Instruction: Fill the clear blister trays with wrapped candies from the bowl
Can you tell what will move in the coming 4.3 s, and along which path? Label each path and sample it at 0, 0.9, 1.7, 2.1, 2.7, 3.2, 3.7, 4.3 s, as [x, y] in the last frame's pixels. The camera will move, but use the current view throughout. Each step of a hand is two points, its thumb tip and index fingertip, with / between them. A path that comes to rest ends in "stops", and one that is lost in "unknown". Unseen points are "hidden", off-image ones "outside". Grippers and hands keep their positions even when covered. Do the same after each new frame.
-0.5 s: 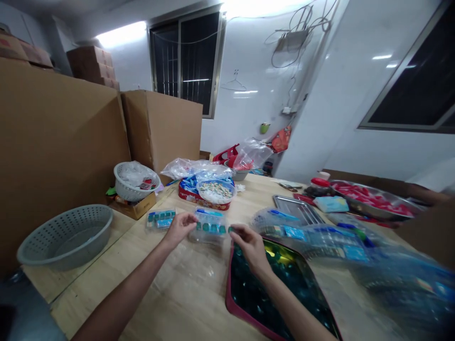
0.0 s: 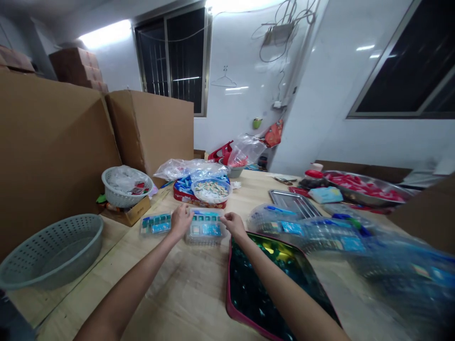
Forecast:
clear blister tray filled with teal candies: [206, 223] [167, 213] [155, 222] stops
empty clear blister tray: hidden hidden [170, 278] outside outside outside stops
teal wrapped candy: hidden hidden hidden hidden hidden [305, 340] outside outside
left hand: [192, 213]/[191, 209] [154, 210]/[156, 212] [187, 303]/[188, 299] outside outside outside outside outside
right hand: [218, 217]/[222, 220] [177, 204]/[183, 207] [199, 268]/[196, 265] outside [289, 320]/[280, 303] [302, 336]/[295, 329] outside outside

